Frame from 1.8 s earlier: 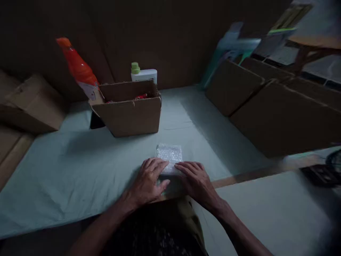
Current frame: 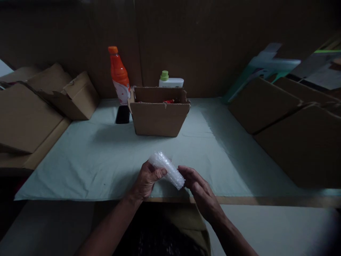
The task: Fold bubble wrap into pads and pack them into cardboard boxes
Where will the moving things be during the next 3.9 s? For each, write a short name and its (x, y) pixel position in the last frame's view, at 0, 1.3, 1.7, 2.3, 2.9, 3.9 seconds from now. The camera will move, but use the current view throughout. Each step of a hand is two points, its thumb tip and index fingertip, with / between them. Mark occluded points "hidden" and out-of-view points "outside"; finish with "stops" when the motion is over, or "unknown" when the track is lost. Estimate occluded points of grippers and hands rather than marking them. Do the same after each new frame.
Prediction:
bubble wrap sheet: (167, 170) hidden (203, 152) (179, 149) (175, 143) (175, 143)
cardboard box with clear snack bag: (159, 112) (162, 144) (151, 143) (145, 137) (148, 143) (215, 141)
left hand: (169, 170)/(168, 162) (134, 162)/(147, 157) (126, 166)/(135, 165) (125, 163)/(131, 156) (133, 161)/(126, 146) (176, 152)/(172, 139)

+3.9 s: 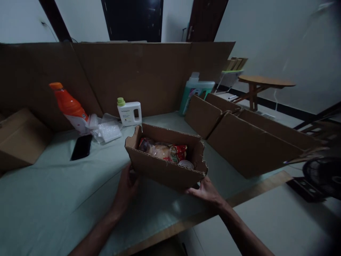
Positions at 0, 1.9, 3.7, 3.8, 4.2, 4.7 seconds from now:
cardboard box with clear snack bag: (165, 158) (194, 118) (166, 118) stops
cardboard box with red packet: (22, 139) (22, 139) (22, 139) (22, 139) (23, 135) (4, 176)
right hand: (183, 186)/(191, 156) (194, 144)/(197, 139) (103, 188)/(99, 177) (97, 189)/(92, 180) (93, 190)/(86, 183) (94, 188)/(87, 182)

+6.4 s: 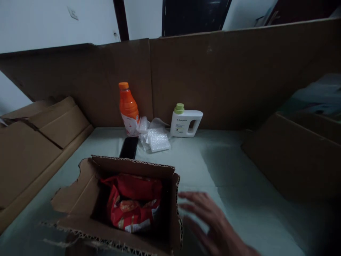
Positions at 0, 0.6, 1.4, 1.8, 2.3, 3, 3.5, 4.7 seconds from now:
cardboard box with red packet: hidden (132, 200) (148, 175) (152, 172) (154, 168) stops
bubble wrap sheet: (159, 140) (178, 149) (208, 181) stops
right hand: (187, 214)/(174, 202) (192, 153)/(188, 152) (179, 212)/(183, 182) (189, 204)/(184, 187) (195, 194)/(191, 187) (201, 192)/(197, 186) (198, 192)/(194, 187) (182, 210)/(183, 181)

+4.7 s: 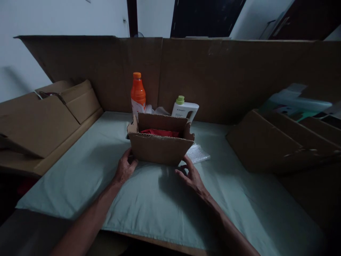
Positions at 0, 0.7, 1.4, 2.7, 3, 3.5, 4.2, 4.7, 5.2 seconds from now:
cardboard box with red packet: (160, 140) (165, 143) (165, 136) stops
bubble wrap sheet: (198, 154) (198, 154) (198, 154) (198, 154) (196, 154) (181, 189) (181, 197) (165, 199) (152, 203)
left hand: (137, 160)/(136, 149) (136, 161)/(135, 161) (142, 162)/(137, 146) (144, 163)/(141, 145) (142, 162)/(139, 145) (137, 163)/(139, 152) (172, 192)/(175, 182) (139, 190)/(150, 191) (145, 204)/(151, 200)
right hand: (176, 168)/(179, 151) (181, 172)/(182, 165) (177, 169)/(185, 151) (193, 164)/(190, 153) (201, 161)/(197, 163) (191, 181)/(189, 177) (189, 182)/(186, 178) (192, 195)/(189, 194) (162, 198)/(155, 192)

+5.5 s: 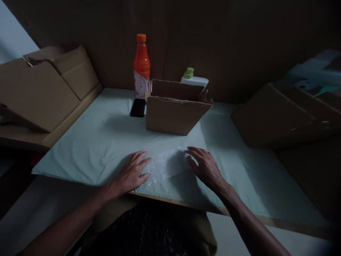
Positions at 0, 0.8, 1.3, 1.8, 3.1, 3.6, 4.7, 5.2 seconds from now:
bubble wrap sheet: (163, 167) (147, 166) (147, 162) (149, 162) (147, 169) (145, 166) (160, 171) (183, 171)
left hand: (146, 171)/(151, 161) (155, 144)/(160, 132) (119, 189)/(138, 174) (137, 174)/(142, 165) (139, 177)/(145, 169) (137, 165)/(139, 159) (151, 163)/(152, 160) (155, 107)/(158, 106)
right hand: (189, 157)/(183, 152) (178, 193)/(167, 177) (147, 192)/(141, 190) (163, 175)/(163, 164) (156, 178)/(152, 175) (151, 161)/(150, 154) (170, 169)/(172, 173) (194, 169)/(193, 172)

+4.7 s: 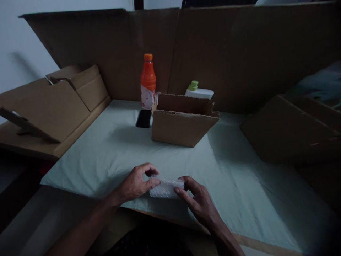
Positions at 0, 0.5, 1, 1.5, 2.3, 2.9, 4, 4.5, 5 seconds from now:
cardboard box with red packet: (182, 120) (183, 121) (179, 146) (177, 146) (167, 145) (303, 197) outside outside hidden
bubble wrap sheet: (166, 188) (191, 189) (206, 142) (176, 143) (147, 144) hidden hidden hidden hidden
left hand: (156, 179)/(158, 175) (161, 120)/(164, 119) (146, 164)/(152, 161) (148, 166)/(151, 158) (150, 165)/(144, 151) (238, 194)/(232, 175) (304, 248)/(313, 233) outside (157, 193)/(165, 181)
right hand: (177, 186)/(179, 191) (203, 187)/(202, 190) (223, 144)/(220, 140) (149, 140)/(152, 143) (200, 173)/(203, 155) (330, 252)/(332, 248) outside unknown

